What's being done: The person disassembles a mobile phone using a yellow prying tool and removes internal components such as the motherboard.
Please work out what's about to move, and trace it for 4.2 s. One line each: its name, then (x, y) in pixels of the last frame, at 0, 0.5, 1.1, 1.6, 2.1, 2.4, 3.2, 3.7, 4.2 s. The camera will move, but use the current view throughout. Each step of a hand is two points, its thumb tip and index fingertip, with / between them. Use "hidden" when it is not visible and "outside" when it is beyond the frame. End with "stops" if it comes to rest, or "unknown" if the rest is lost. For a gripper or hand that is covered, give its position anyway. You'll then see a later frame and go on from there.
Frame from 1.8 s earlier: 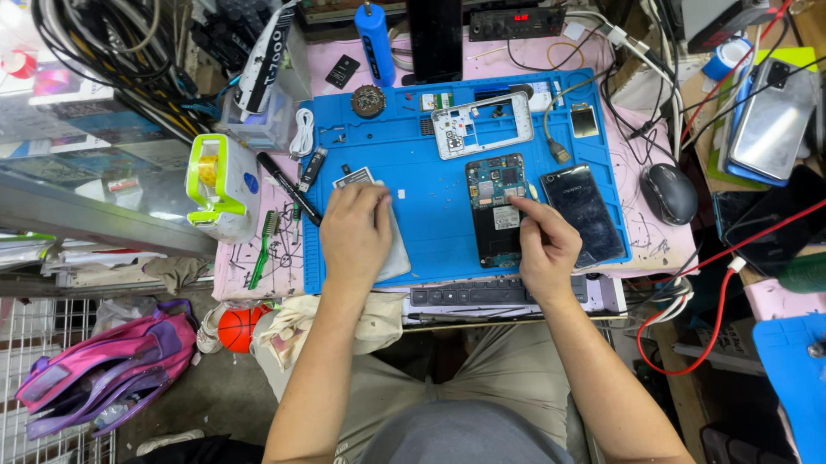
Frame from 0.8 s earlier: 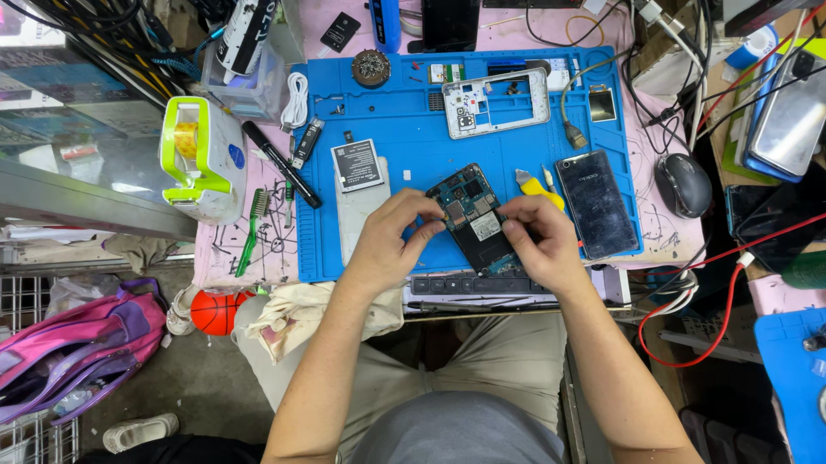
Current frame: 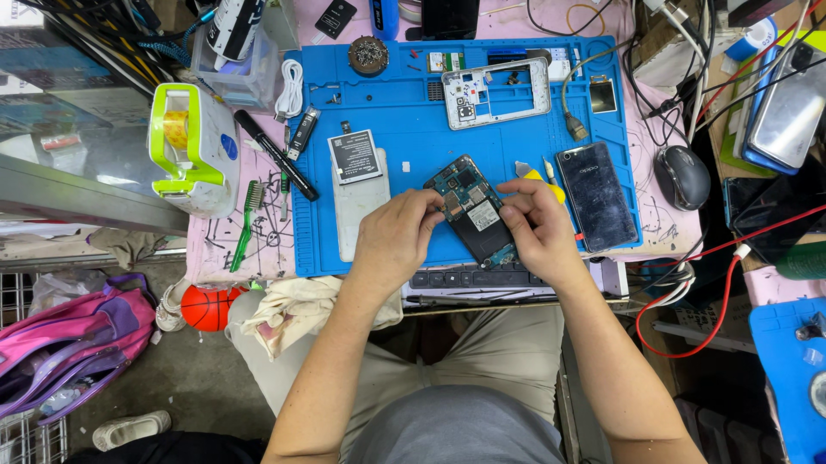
black phone chassis with white label: (474, 213) (471, 213) (475, 213) (447, 210) (434, 203) (432, 203) (428, 208) stops
blue-green phone motherboard: (461, 188) (459, 190) (461, 189) (431, 184) (419, 177) (417, 178) (414, 183) (419, 185) (421, 187)
left hand: (441, 214)/(434, 203) (432, 213)/(427, 208) (447, 232)/(446, 204) (417, 212)/(407, 201) (411, 210)/(380, 146) (430, 232)/(398, 152) (426, 226)/(398, 156) (426, 221)/(404, 159) (427, 220)/(403, 160)
right hand: (503, 212)/(504, 187) (501, 211)/(498, 190) (507, 206)/(508, 184) (492, 225)/(496, 194) (468, 261)/(462, 240) (469, 259)/(463, 240) (469, 246)/(464, 221) (451, 211)/(461, 207) (455, 212)/(463, 211)

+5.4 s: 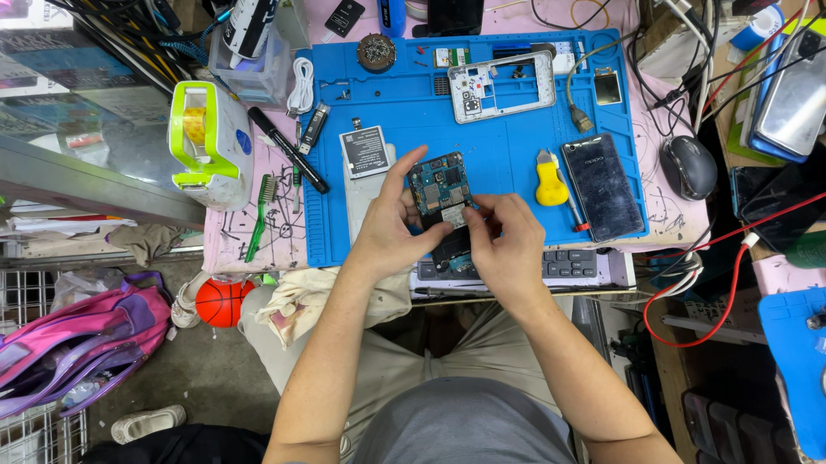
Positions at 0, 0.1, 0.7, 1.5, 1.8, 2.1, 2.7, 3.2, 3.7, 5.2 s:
left hand: (446, 227)/(423, 149) (446, 231)/(426, 151) (442, 221)/(418, 150) (444, 217)/(424, 156) (445, 217)/(426, 157) (444, 215)/(422, 157) (446, 214)/(419, 157) (451, 216)/(427, 157) (454, 222)/(427, 160) (424, 194)/(430, 156)
right hand: (469, 209)/(476, 197) (468, 211)/(475, 191) (456, 230)/(469, 193) (461, 214)/(470, 216) (461, 208)/(469, 213) (461, 204)/(472, 213) (464, 205)/(476, 212) (468, 206)/(480, 216) (468, 209)/(482, 216) (475, 206)/(485, 212)

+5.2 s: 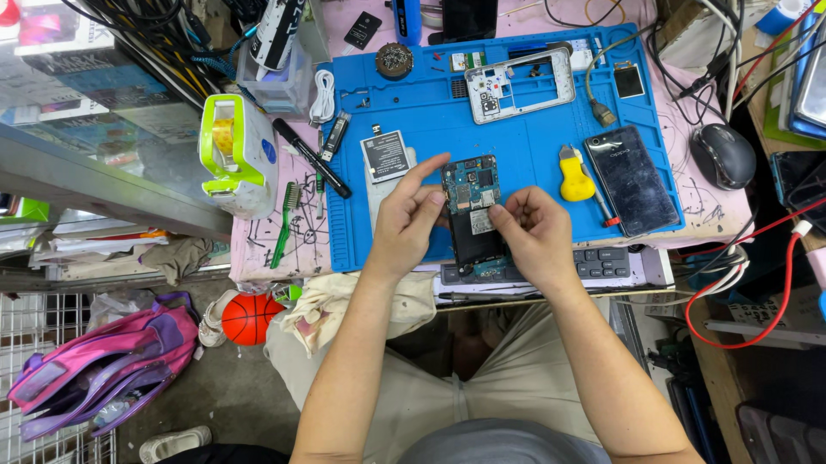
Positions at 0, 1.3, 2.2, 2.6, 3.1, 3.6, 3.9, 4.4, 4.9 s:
black phone chassis with white label: (475, 218) (467, 229) (466, 230) (467, 233) (469, 243) (476, 233) (476, 231) (471, 235) (469, 236)
blue-green phone motherboard: (471, 184) (469, 196) (471, 197) (472, 201) (473, 207) (480, 202) (480, 199) (474, 203) (476, 206)
left hand: (442, 195)/(447, 158) (460, 231)/(457, 164) (452, 227)/(456, 164) (455, 230)/(459, 170) (458, 238)/(459, 177) (461, 233)/(459, 171) (463, 229)/(458, 169) (457, 233)/(453, 173) (457, 235)/(460, 175)
right hand: (494, 208)/(504, 214) (481, 223)/(490, 199) (480, 225)/(491, 199) (478, 235)/(492, 208) (479, 237)/(492, 211) (535, 190)/(531, 178) (531, 191)/(530, 176) (529, 187)/(523, 176) (553, 172)/(551, 168)

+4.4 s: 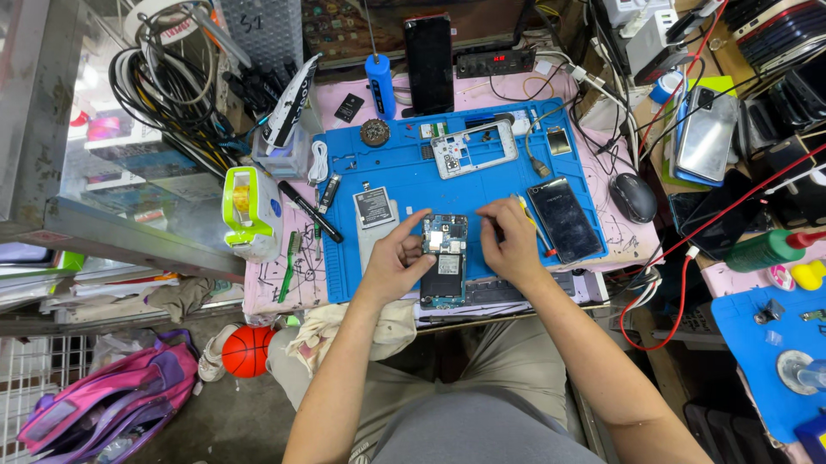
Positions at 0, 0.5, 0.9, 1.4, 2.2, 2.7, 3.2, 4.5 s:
right hand: (486, 220)/(480, 212) (503, 208)/(501, 205) (504, 200)/(502, 197) (590, 211)/(593, 204) (460, 259)/(465, 237) (460, 258)/(465, 240) (468, 259)/(471, 242) (459, 235)/(459, 220)

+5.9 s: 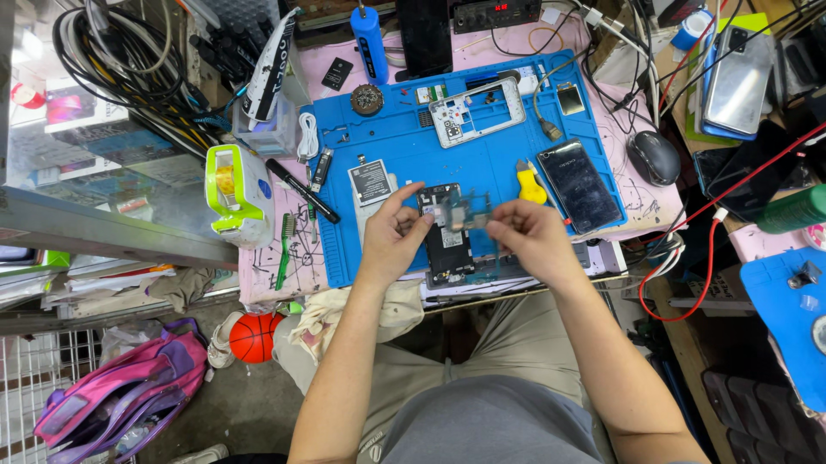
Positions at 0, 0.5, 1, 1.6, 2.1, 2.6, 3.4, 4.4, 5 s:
black phone chassis with white label: (447, 236) (449, 235) (452, 235) (452, 233) (452, 233) (452, 233) (418, 215) (343, 221) (343, 221)
blue-green phone motherboard: (469, 214) (501, 226) (503, 231) (498, 241) (510, 175) (502, 193) (478, 197) stops
left hand: (432, 218)/(423, 184) (436, 219)/(417, 178) (448, 221)/(435, 190) (463, 244)/(471, 187) (412, 189)/(406, 166) (418, 217)/(407, 199) (433, 239)/(379, 182) (395, 250)/(392, 237) (343, 234)/(342, 229)
right hand: (488, 228)/(489, 221) (528, 244)/(532, 250) (526, 250)/(530, 255) (525, 258)/(526, 261) (525, 203)/(527, 197) (520, 204)/(524, 197) (530, 192)/(534, 177) (511, 228)/(520, 223) (509, 222)/(518, 221)

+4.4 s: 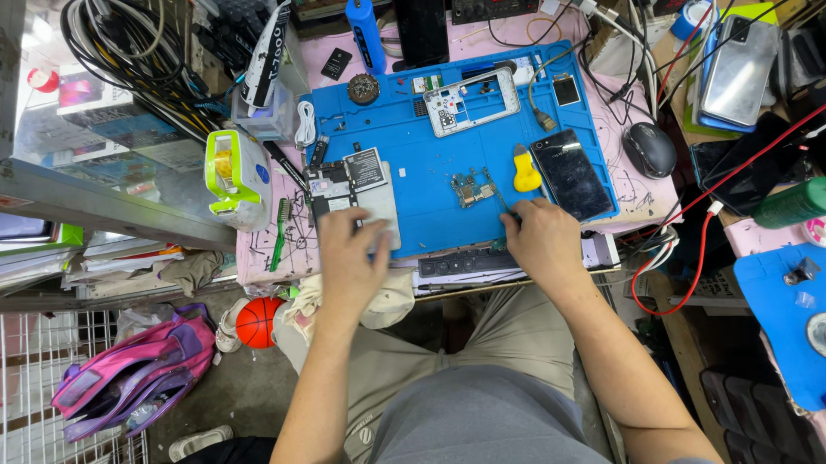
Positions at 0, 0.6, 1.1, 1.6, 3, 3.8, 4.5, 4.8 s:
blue-green phone motherboard: (474, 188) (475, 186) (462, 184) (459, 193) (464, 184) (475, 164) (471, 186) (461, 178)
left hand: (388, 235)/(385, 222) (339, 219)/(338, 214) (419, 204)/(405, 168) (443, 197)/(441, 169) (419, 173)/(446, 182) (368, 166)/(360, 152) (461, 187)/(451, 174) (455, 185)/(452, 165)
right hand: (505, 218)/(515, 214) (504, 212)/(512, 212) (499, 214)/(500, 219) (470, 198)/(464, 191) (457, 217)/(466, 209) (495, 176)/(490, 186) (477, 190)/(476, 196) (470, 187)/(481, 189)

